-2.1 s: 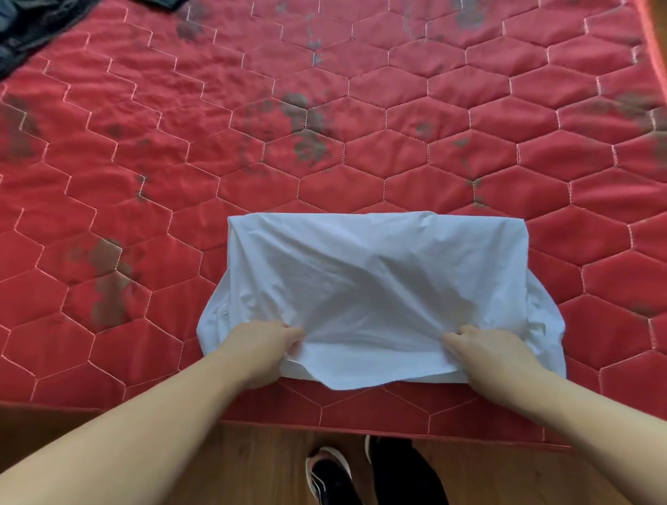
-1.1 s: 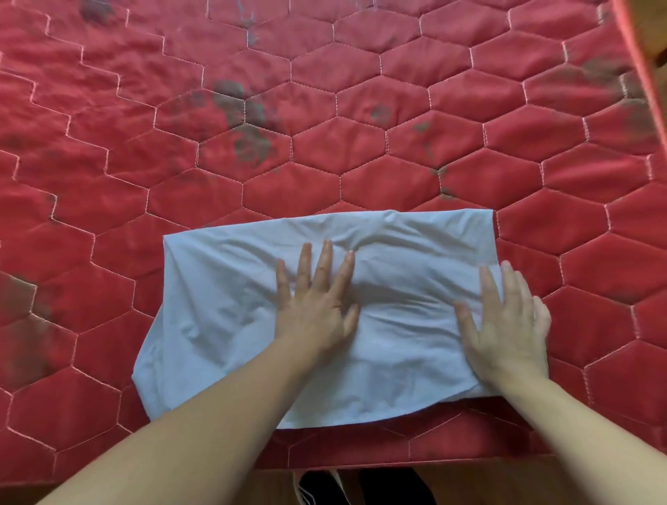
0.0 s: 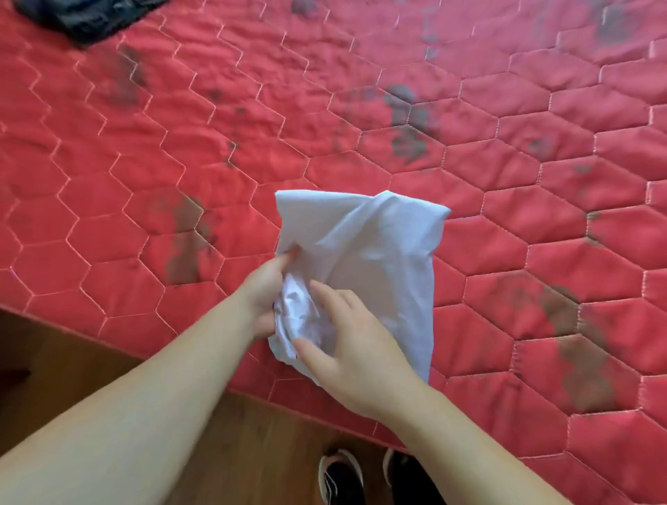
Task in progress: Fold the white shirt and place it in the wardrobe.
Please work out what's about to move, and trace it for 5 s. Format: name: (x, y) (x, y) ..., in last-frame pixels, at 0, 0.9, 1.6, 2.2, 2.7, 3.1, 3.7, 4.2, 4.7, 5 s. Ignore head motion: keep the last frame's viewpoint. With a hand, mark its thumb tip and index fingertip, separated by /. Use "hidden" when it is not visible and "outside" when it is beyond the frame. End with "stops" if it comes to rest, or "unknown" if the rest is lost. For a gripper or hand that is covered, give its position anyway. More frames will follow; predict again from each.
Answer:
white shirt: (365, 281) (381, 297) (369, 295) (366, 291) (371, 285) (374, 293) (379, 290) (374, 294) (402, 279) (435, 285)
left hand: (307, 247)/(333, 270) (320, 304)/(338, 284) (294, 271)/(273, 308) (282, 286)/(265, 312) (323, 280)/(305, 268) (310, 287)/(301, 301) (308, 297)/(308, 266) (326, 314)/(310, 313) (430, 330)/(416, 262) (433, 320)/(431, 292)
right hand: (296, 336)/(302, 281) (393, 203)/(428, 225) (372, 208)/(374, 215) (348, 193)/(369, 200) (348, 168)/(373, 195) (333, 176)/(366, 201) (370, 293)/(364, 255) (365, 320)/(357, 281) (371, 270)/(382, 281) (434, 264)/(418, 275)

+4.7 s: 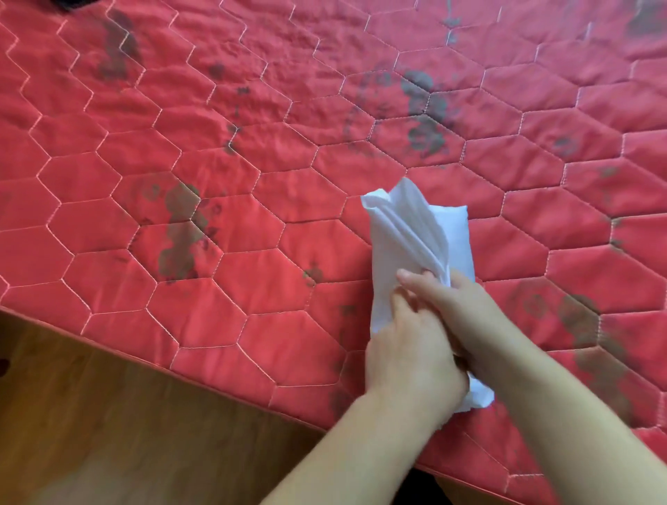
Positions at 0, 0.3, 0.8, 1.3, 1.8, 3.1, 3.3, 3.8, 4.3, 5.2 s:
white shirt: (422, 286) (455, 293) (437, 266) (424, 271) (413, 264) (418, 270) (418, 271) (427, 297) (247, 244) hidden
left hand: (450, 342)/(437, 267) (458, 334)/(453, 301) (470, 351)/(459, 303) (424, 372)/(454, 297) (365, 320)/(395, 288) (376, 284)/(373, 293) (383, 256)/(365, 288) (372, 280)/(351, 296) (33, 227)/(120, 231) unknown
right hand: (390, 276)/(401, 288) (453, 269)/(433, 279) (501, 246)/(496, 240) (483, 231)/(482, 210) (475, 270)/(450, 208) (481, 262)/(508, 252) (480, 267)/(508, 259) (486, 306)/(475, 290) (419, 262)/(373, 236) unknown

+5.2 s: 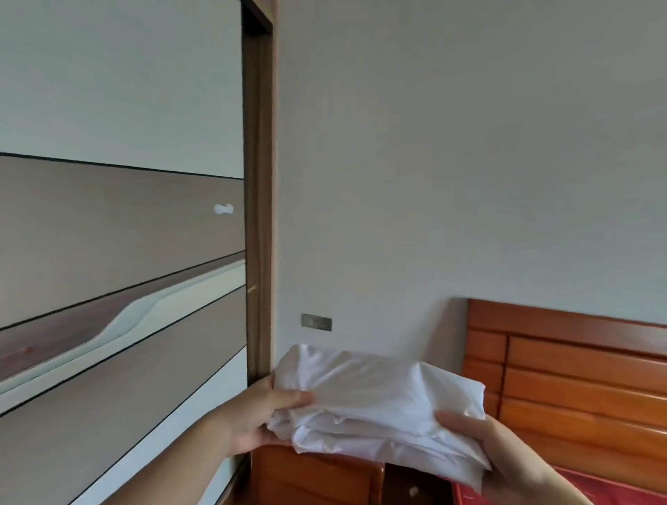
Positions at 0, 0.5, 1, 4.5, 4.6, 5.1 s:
white shirt: (380, 408) (297, 335) (282, 275) (225, 265) (222, 268) (224, 270)
sliding wardrobe door: (120, 260) (120, 260) (120, 260) (54, 231) (25, 235) outside
left hand: (317, 416)/(310, 385) (256, 340)/(259, 333) (258, 284)/(257, 281) (173, 302)/(159, 287) (163, 306)/(148, 292) (182, 264)/(162, 282)
right hand: (434, 419)/(417, 406) (329, 334)/(318, 335) (311, 268)/(302, 271) (231, 258)/(221, 263) (226, 260)/(215, 266) (229, 264)/(217, 268)

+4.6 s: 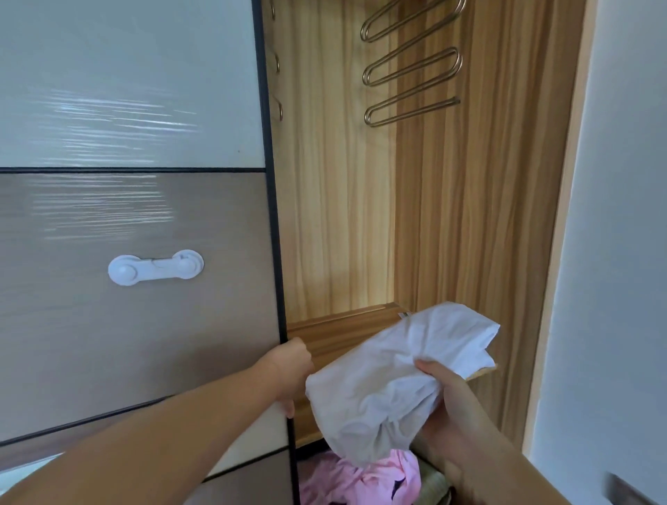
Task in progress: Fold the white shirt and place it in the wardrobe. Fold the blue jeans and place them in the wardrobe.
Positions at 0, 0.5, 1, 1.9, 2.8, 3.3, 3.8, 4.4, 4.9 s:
white shirt: (396, 380) (399, 391) (377, 346) (334, 337) (331, 338) (331, 338) (331, 338) hidden hidden
sliding wardrobe door: (135, 279) (25, 310) outside hidden hidden hidden hidden hidden hidden
left hand: (292, 413)/(284, 375) (314, 357)/(290, 374) (337, 375)/(341, 379) (318, 352)/(293, 336) (313, 325)/(306, 309) (346, 305)/(346, 286) (405, 378)/(411, 341) unknown
right hand: (408, 364)/(388, 366) (407, 382)/(391, 370) (377, 340)/(363, 342) (367, 335)/(370, 337) (359, 321)/(360, 314) (389, 303)/(396, 286) (532, 420)/(566, 390) unknown

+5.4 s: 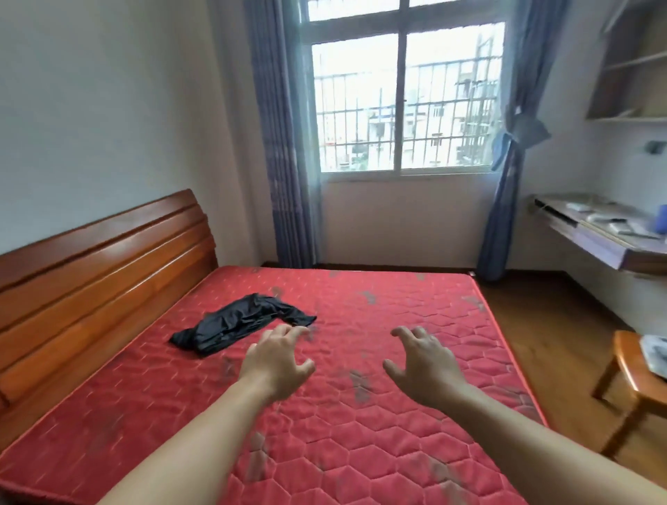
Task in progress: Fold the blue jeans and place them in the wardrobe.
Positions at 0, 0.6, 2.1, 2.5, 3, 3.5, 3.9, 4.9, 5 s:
blue jeans: hidden outside outside outside outside outside outside (578, 422) (524, 391)
left hand: (314, 355)/(309, 324) outside outside outside outside outside outside outside/(657, 277) (627, 259)/(616, 261)
right hand: (380, 356)/(388, 327) outside outside outside outside outside outside outside (652, 370)/(664, 361)

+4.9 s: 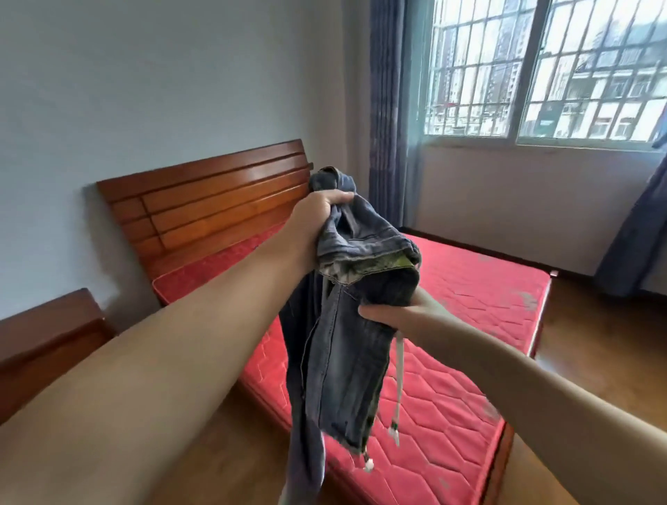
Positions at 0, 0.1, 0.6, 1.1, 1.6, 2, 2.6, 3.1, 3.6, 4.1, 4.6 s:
blue jeans: (344, 323) (336, 291) (325, 215) (313, 251) (321, 246) (325, 246) (312, 247) (323, 243) (323, 242) (313, 260) (349, 216)
left hand: (353, 200)/(357, 204) (344, 188)/(350, 192) (323, 154)/(318, 160) (316, 203)/(313, 203) (324, 200)/(321, 202) (337, 200)/(339, 204) (312, 209)/(315, 213) (319, 257)/(330, 227) (319, 213)/(316, 213) (295, 241)/(298, 239) (349, 167)/(357, 170)
right hand: (360, 311)/(356, 294) (356, 280)/(355, 272) (377, 219)/(369, 214) (331, 241)/(337, 246) (367, 226)/(365, 238) (350, 259)/(352, 266) (344, 249)/(345, 236) (346, 215)/(347, 211) (359, 237)/(360, 230) (356, 264)/(348, 265) (406, 186)/(404, 186)

